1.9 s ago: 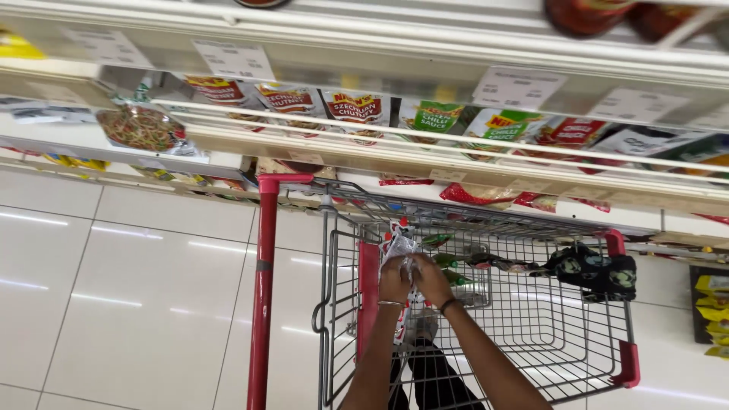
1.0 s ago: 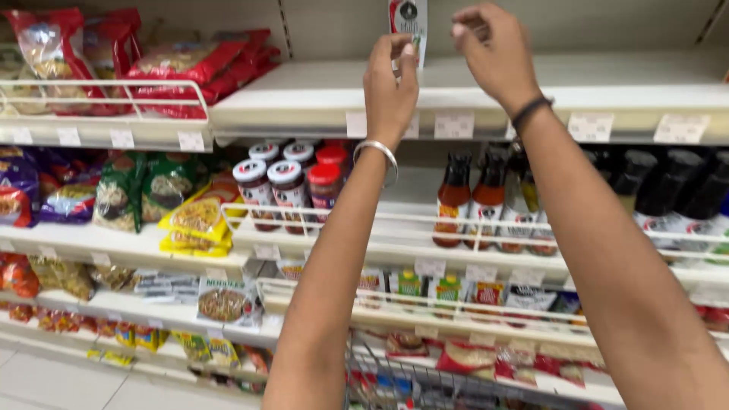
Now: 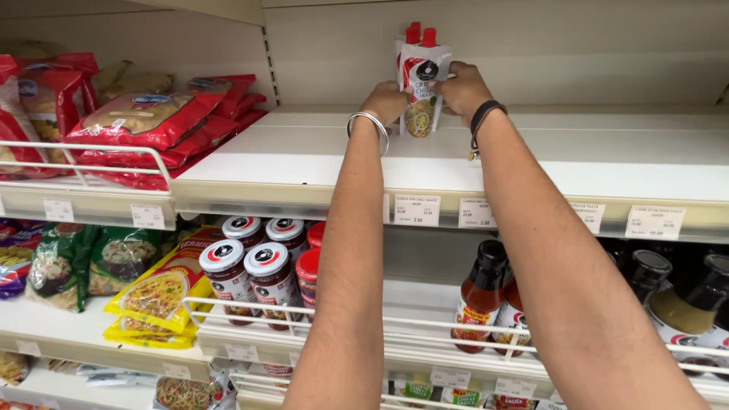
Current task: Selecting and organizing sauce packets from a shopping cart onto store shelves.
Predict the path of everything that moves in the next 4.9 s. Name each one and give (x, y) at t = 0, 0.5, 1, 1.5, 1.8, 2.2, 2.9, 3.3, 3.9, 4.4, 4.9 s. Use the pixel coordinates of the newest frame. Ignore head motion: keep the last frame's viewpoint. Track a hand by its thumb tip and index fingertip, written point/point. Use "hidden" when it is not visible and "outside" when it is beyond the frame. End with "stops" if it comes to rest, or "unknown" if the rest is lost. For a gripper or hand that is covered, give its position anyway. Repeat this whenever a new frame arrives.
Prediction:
white green chilli sauce pouch with red cap: (423, 89) (417, 107) outside outside outside outside outside hidden hidden hidden hidden
white green chilli sauce pouch with red cap: (404, 63) (404, 63) (404, 63) (404, 63) (404, 63) (404, 63) (404, 63) (404, 63) (411, 78) (405, 95) (417, 97)
left hand: (412, 87)/(407, 96) (398, 80)/(402, 71) (417, 394)/(410, 371) outside outside outside (412, 293)/(410, 257) (376, 68)/(383, 85) (374, 30)/(371, 61) (400, 63)/(380, 81) (409, 72)/(387, 79)
right hand: (429, 83)/(433, 74) (434, 77)/(433, 70) (454, 380)/(451, 370) outside outside outside (479, 277)/(474, 255) (438, 55)/(436, 55) (433, 64)/(437, 77) (435, 45)/(423, 84) (435, 74)/(439, 89)

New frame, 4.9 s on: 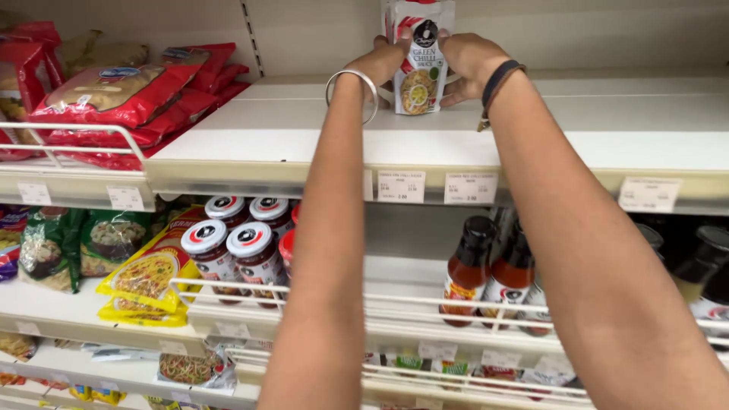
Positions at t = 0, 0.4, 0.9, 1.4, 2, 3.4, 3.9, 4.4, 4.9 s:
white green chilli sauce pouch with red cap: (420, 59) (409, 62) (420, 59) (445, 377) outside hidden hidden outside outside
white green chilli sauce pouch with red cap: hidden hidden hidden hidden hidden (393, 21) (380, 85) (417, 373) outside
left hand: (412, 30)/(388, 40) (390, 14)/(372, 34) (417, 87)/(381, 61) (438, 396)/(428, 373) outside (371, 78)/(351, 43) (372, 108)/(356, 93) (417, 389)/(413, 364) outside
right hand: (440, 32)/(444, 51) (440, 39)/(427, 49) (449, 59)/(456, 52) (464, 370)/(460, 342) outside (456, 102)/(478, 57) (425, 90)/(423, 67) (445, 364)/(442, 343) outside

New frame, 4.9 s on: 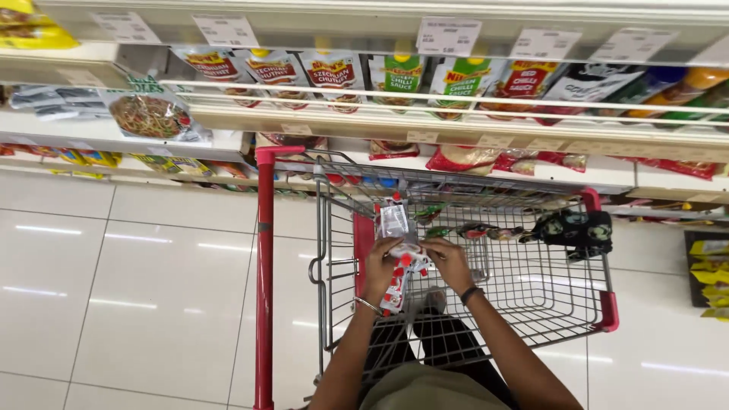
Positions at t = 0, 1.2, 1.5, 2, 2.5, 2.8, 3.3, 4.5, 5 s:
black floral cloth: (573, 231) (577, 234) (568, 233) (589, 233) (668, 199) outside hidden outside outside
left hand: (391, 259)/(400, 238) (558, 251)/(554, 230) (574, 255)/(558, 223) (582, 235)/(571, 226) (649, 195)/(650, 174) outside unknown
right hand: (426, 252)/(419, 242) (604, 245)/(616, 232) (601, 242)/(597, 238) (603, 242)/(598, 236) (648, 237)/(707, 202) outside unknown

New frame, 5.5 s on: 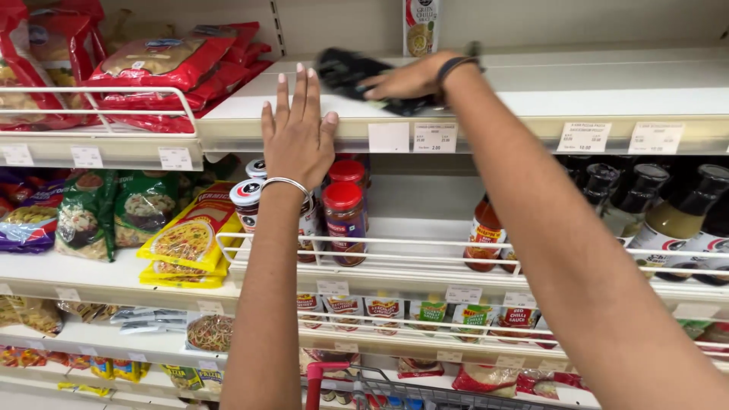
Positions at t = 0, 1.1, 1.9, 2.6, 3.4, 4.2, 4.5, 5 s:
black floral cloth: (370, 80) (321, 77) (592, 80) (334, 77) (268, 90) (653, 84) (436, 100) (663, 70)
left hand: (333, 112)/(310, 71) (298, 123)/(265, 81) (329, 129)/(287, 82) (259, 142)/(198, 94) (268, 142)/(204, 95) (344, 132)/(321, 84) (390, 143)/(383, 67) (473, 102)/(445, 67)
right hand: (370, 97)/(366, 86) (313, 97)/(313, 80) (609, 106)/(595, 95) (321, 100)/(316, 79) (256, 110)/(237, 100) (632, 98)/(627, 89) (436, 115)/(419, 97) (638, 85)/(630, 67)

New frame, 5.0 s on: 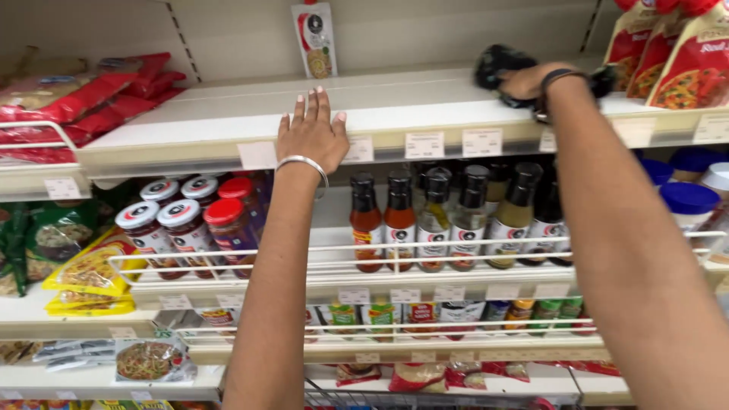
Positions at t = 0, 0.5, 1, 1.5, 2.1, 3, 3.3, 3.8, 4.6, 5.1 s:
black floral cloth: (518, 75) (455, 110) (518, 97) (597, 93) (487, 112) outside outside outside outside outside
left hand: (342, 115)/(319, 87) (404, 112)/(388, 77) (407, 111)/(393, 75) (408, 109)/(393, 71) (466, 75)/(451, 43) outside outside outside outside outside
right hand: (499, 89)/(496, 74) (454, 122)/(441, 109) (500, 113)/(492, 100) (565, 93)/(558, 81) (509, 80)/(493, 88) outside outside outside outside outside/(547, 399)

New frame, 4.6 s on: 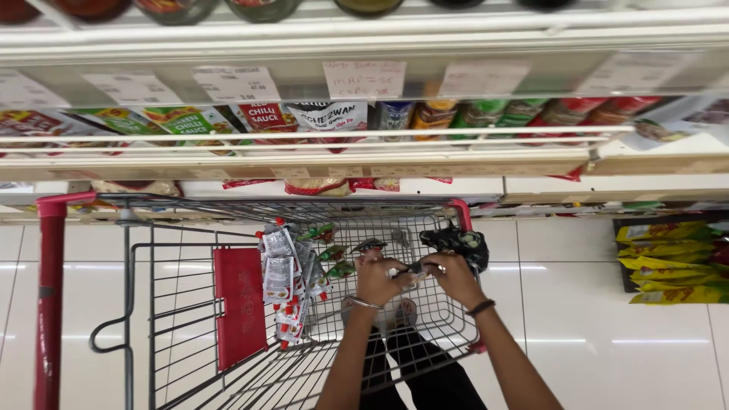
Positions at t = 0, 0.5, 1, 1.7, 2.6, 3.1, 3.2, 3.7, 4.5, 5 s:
black floral cloth: (458, 245) (453, 248) (463, 249) (374, 242) (422, 271) (399, 255) (402, 265) (383, 245) (388, 229) (395, 279)
black and yellow sauce pouch: (408, 270) (406, 271) (397, 277) (368, 283) (358, 261) (380, 277) (380, 276) (364, 259) (375, 261) (357, 237)
left hand: (407, 274)/(401, 266) (411, 270)/(408, 256) (372, 255)/(404, 259) (340, 252)/(373, 255) (334, 241)/(343, 224) (357, 246)/(385, 233) (363, 251)/(387, 243) (341, 236)/(364, 230) (349, 230)/(367, 221) (350, 230)/(359, 226)
right hand: (428, 267)/(422, 262) (455, 236)/(455, 218) (465, 266)/(473, 244) (373, 265)/(360, 242) (428, 270)/(411, 254) (391, 277)/(375, 247) (398, 255)/(385, 230) (389, 286)/(366, 267) (393, 256)/(376, 238) (378, 279)/(384, 241)

